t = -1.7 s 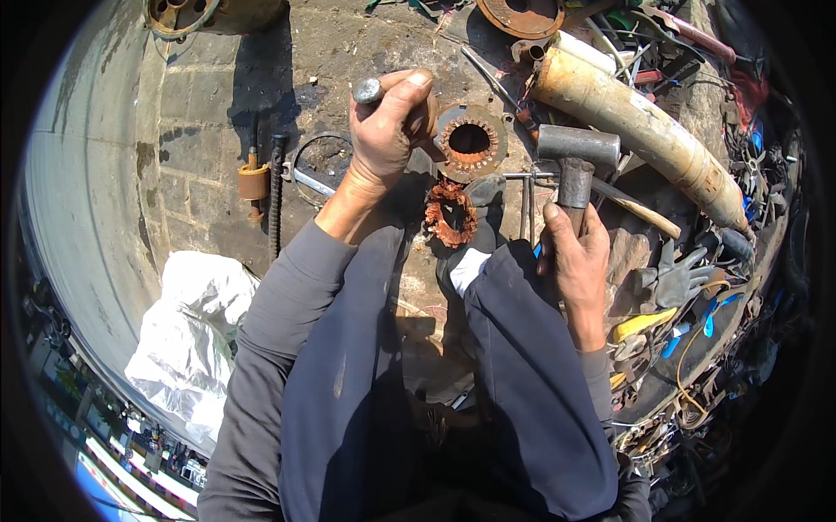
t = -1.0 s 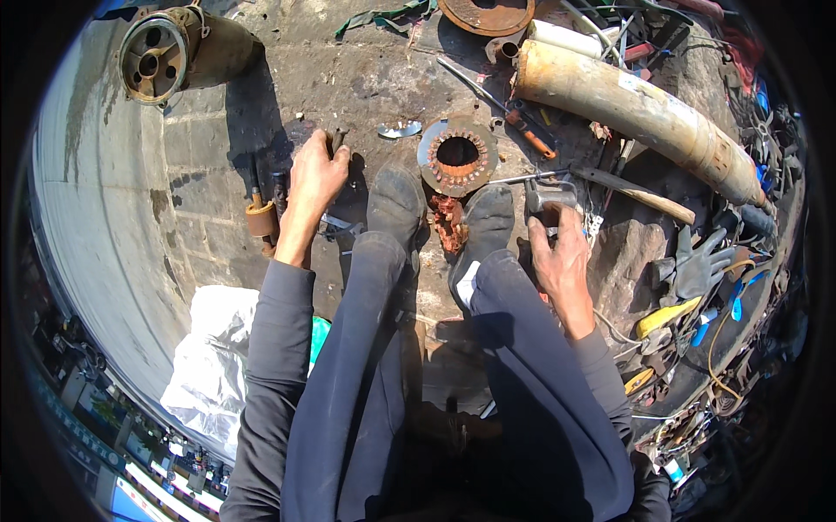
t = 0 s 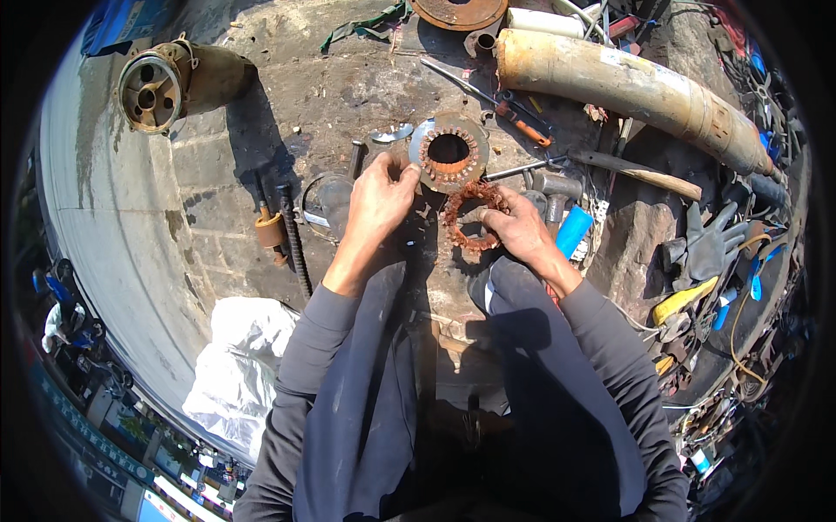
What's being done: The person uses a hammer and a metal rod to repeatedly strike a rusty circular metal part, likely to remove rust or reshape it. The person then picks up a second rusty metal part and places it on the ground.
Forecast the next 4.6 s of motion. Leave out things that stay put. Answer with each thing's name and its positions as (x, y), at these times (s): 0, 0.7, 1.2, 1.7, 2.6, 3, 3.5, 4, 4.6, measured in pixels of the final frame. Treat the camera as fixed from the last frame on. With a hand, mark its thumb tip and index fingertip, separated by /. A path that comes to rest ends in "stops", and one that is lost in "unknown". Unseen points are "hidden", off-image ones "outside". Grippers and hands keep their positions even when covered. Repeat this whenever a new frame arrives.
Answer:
copper winding ring: (474, 217) (443, 223) (460, 231) (465, 213) (325, 141) (309, 119) stops
rusty round motor stator with lead wires: (448, 151) (448, 151) (448, 151) (448, 151) (448, 151) (448, 151) (450, 154) (441, 170) (437, 197)
left hand: (415, 167)/(403, 172) (448, 208)/(434, 197) (451, 215)/(445, 213) (452, 200)/(452, 194) (299, 136)/(303, 131) (287, 115)/(269, 101) (431, 117)/(421, 116) (407, 161)/(408, 155) (423, 202)/(404, 178)
right hand: (481, 214)/(474, 200) (466, 197)/(456, 197) (472, 187)/(462, 196) (478, 176)/(467, 187) (490, 173)/(481, 170) (498, 163)/(508, 152) (469, 148)/(485, 128) (460, 204)/(474, 163) (469, 228)/(485, 189)

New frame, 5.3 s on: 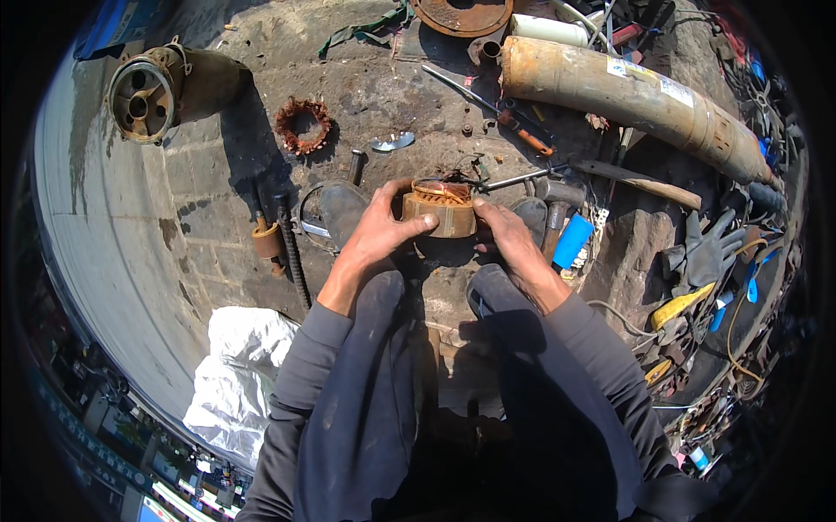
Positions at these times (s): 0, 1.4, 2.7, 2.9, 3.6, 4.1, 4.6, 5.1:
rusty round motor stator with lead wires: (439, 209) (423, 192) (441, 169) (429, 168) (431, 177) stops
left hand: (435, 220)/(408, 178) (437, 240)/(441, 220) (430, 188)/(439, 144) (453, 203)/(450, 168) (363, 171)/(340, 152) (393, 192)/(369, 169) (406, 188)/(382, 165) (403, 189)/(397, 174)
right hand: (481, 200)/(474, 217) (471, 206)/(467, 183) (475, 183)/(471, 159) (478, 180)/(466, 157) (575, 241)/(574, 233) (569, 290)/(570, 284) (526, 321)/(533, 314) (541, 307)/(549, 308)

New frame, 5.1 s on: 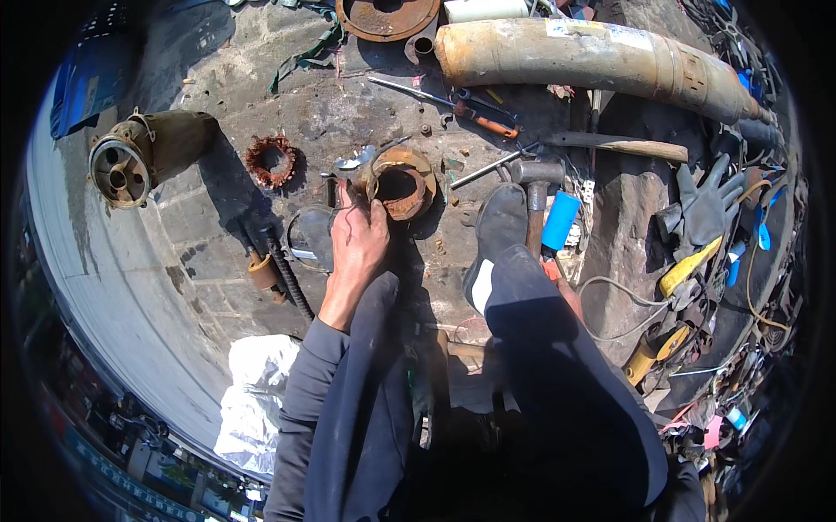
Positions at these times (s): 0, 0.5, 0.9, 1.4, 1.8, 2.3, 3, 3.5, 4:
rusty round motor stator with lead wires: (400, 184) (400, 184) (400, 184) (400, 184) (400, 184) (400, 184) (388, 183) (373, 174) (399, 154)
teal-handled pliers: hidden hidden (524, 275) (524, 275) (524, 275) (517, 243) (493, 159) (433, 216) (444, 154)
left hand: (374, 202)/(367, 188) (373, 204)/(356, 182) (354, 196)/(347, 181) (346, 191)/(341, 179) (366, 197)/(358, 184) (386, 243)/(375, 237) (388, 219)/(388, 196) (365, 181)/(359, 164) (397, 124)/(393, 117)
right hand: (544, 292)/(553, 290) (544, 291)/(552, 287) (540, 319)/(543, 313) (530, 323)/(535, 312) (510, 282)/(535, 265) (532, 306)/(543, 297) (479, 181)/(476, 174) (442, 238)/(446, 241) (502, 170)/(506, 164)

